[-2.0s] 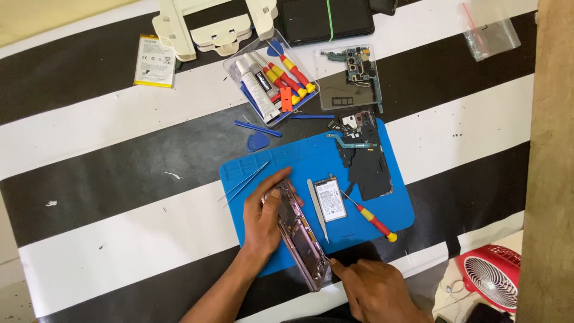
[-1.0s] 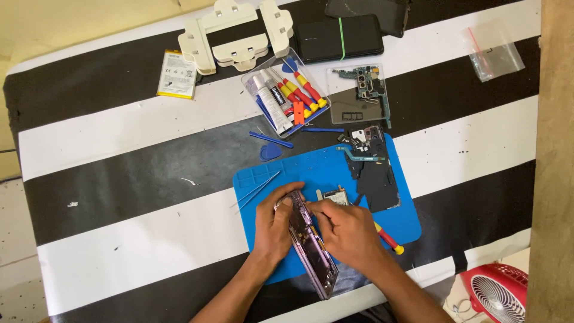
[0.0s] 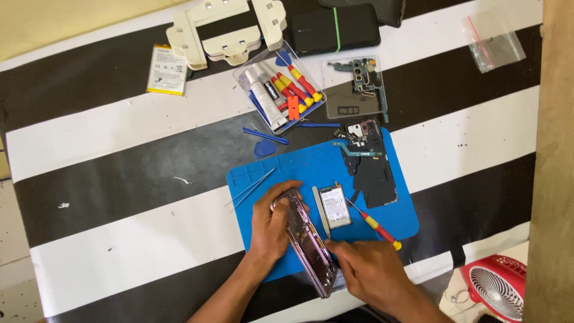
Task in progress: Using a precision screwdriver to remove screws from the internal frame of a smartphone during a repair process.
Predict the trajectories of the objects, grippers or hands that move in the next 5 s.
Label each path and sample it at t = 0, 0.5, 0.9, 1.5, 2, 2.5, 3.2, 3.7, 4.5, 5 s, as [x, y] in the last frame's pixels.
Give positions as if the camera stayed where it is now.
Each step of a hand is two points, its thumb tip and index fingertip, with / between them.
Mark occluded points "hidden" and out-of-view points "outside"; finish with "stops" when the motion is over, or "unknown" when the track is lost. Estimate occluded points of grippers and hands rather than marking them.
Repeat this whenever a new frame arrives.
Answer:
pink metal smartphone frame: [309, 242] [308, 242] [307, 242] [309, 242] [298, 245] [270, 233] [285, 228] [286, 225] [287, 226] [291, 230]
thin black-handled precision screwdriver: [326, 242] [339, 268] [333, 251] [323, 223] [329, 197] [352, 183] [322, 175] [323, 175] [320, 177] [309, 181]
left hand: [284, 197]/[301, 184] [284, 198]/[301, 184] [285, 197]/[301, 184] [283, 195]/[301, 182] [274, 202]/[296, 179] [235, 178]/[275, 170] [259, 167]/[299, 174] [258, 169]/[301, 168] [262, 172]/[302, 169] [264, 173]/[303, 173]
right hand: [332, 266]/[329, 246] [354, 291]/[340, 274] [337, 267]/[331, 251] [326, 221]/[312, 217] [320, 197]/[309, 190] [343, 187]/[335, 175] [309, 179]/[305, 176] [316, 176]/[312, 174] [312, 175]/[307, 174] [298, 179]/[295, 183]

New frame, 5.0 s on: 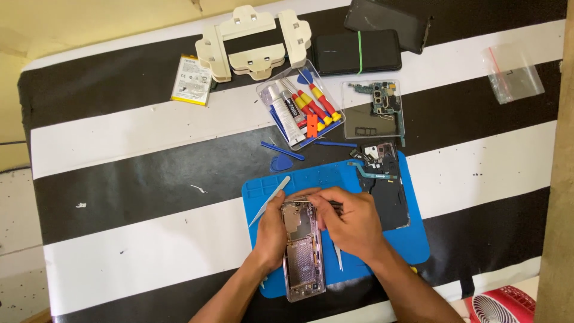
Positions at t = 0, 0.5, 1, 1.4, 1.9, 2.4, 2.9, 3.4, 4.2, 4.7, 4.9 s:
thin black-handled precision screwdriver: [325, 203] [322, 206] [327, 207] [330, 208] [331, 208] [321, 216] [305, 218] [322, 226] stops
left hand: [280, 190]/[318, 193] [281, 190]/[317, 194] [282, 197]/[310, 178] [282, 195]/[318, 196] [285, 196]/[319, 205] [291, 197]/[321, 207] [284, 194]/[320, 202] [290, 193]/[319, 199] [290, 193]/[321, 202] stops
right hand: [314, 200]/[311, 203] [309, 203]/[305, 201] [312, 203]/[308, 204] [317, 204]/[314, 207] [325, 203]/[319, 208] [316, 215]/[312, 211] [314, 214]/[307, 221] [309, 215]/[303, 223] [308, 221]/[302, 221] [312, 220]/[308, 219] [312, 218]/[308, 217]

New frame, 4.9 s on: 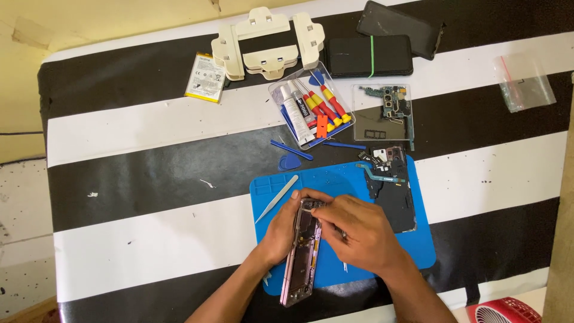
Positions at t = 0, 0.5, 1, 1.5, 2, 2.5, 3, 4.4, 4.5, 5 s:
thin black-handled precision screwdriver: [332, 225] [333, 224] [327, 233] [313, 216] [315, 244] [320, 253] [321, 247] [324, 254] [325, 257] [319, 287]
left hand: [299, 190]/[330, 202] [299, 190]/[332, 202] [299, 190]/[332, 204] [299, 190]/[331, 205] [299, 192]/[332, 207] [298, 193]/[332, 207] [294, 192]/[330, 206] [299, 197]/[333, 210] [299, 198]/[332, 209] [307, 206]/[330, 209]
right hand: [319, 215]/[316, 213] [320, 215]/[316, 213] [317, 223]/[313, 226] [319, 221]/[313, 218] [311, 241]/[309, 231] [314, 248]/[310, 243] [311, 236]/[307, 231] [315, 245]/[311, 236] [312, 251]/[308, 241] [303, 281]/[302, 268]

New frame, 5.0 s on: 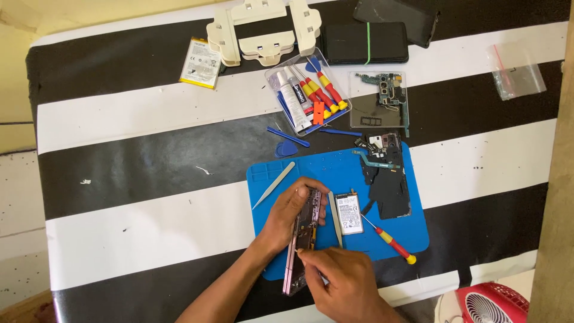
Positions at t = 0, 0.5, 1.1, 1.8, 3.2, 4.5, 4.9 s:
pink metal smartphone frame: [302, 240] [301, 241] [303, 240] [303, 238] [293, 217] [291, 217] [288, 214]
thin black-handled precision screwdriver: [317, 270] [318, 241] [316, 281] [313, 301] [295, 270] [286, 257] [282, 231]
left hand: [305, 190]/[328, 194] [292, 181]/[325, 195] [296, 181]/[325, 192] [298, 180]/[325, 192] [271, 161]/[307, 169] [268, 162]/[293, 172] [267, 165]/[293, 173]
right hand: [301, 264]/[300, 252] [302, 232]/[301, 224] [301, 270]/[298, 264] [297, 292]/[295, 281] [290, 269]/[290, 267] [291, 266]/[293, 276] [282, 236]/[292, 247]

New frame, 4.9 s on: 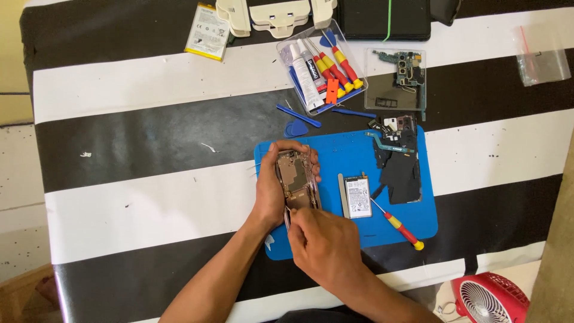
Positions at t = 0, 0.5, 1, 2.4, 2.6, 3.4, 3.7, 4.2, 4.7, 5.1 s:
thin black-handled precision screwdriver: [291, 212] [299, 253] [308, 260] [322, 259] [317, 261] [320, 262] [321, 259] [325, 274] [327, 264] [320, 266]
left hand: [277, 143]/[305, 152] [276, 141]/[304, 152] [276, 140]/[306, 150] [283, 144]/[309, 156] [284, 144]/[307, 156] [284, 149]/[305, 158] stops
right hand: [290, 217]/[300, 228] [303, 266]/[304, 259] [306, 269]/[311, 270] [308, 259]/[312, 260] [306, 262]/[310, 264] [309, 260]/[313, 263] [308, 256]/[316, 261] [307, 275]/[317, 276] [311, 261]/[323, 269] [304, 262]/[317, 268]

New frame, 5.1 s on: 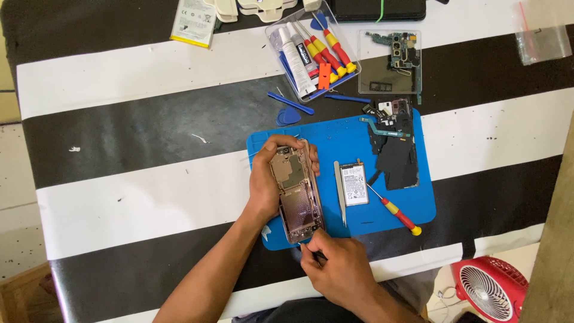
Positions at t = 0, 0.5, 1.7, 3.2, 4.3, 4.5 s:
thin black-handled precision screwdriver: [317, 255] [318, 254] [319, 259] [330, 246] [374, 244] [366, 247]
left hand: [277, 140]/[299, 148] [281, 143]/[300, 155] [281, 143]/[302, 155] [267, 153]/[293, 156] [256, 134]/[311, 126] [256, 131]/[315, 128]
right hand: [301, 251]/[314, 257] [302, 250]/[314, 256] [302, 256]/[316, 260] [318, 244]/[316, 241] [364, 242]/[359, 233] [353, 240]/[351, 244]

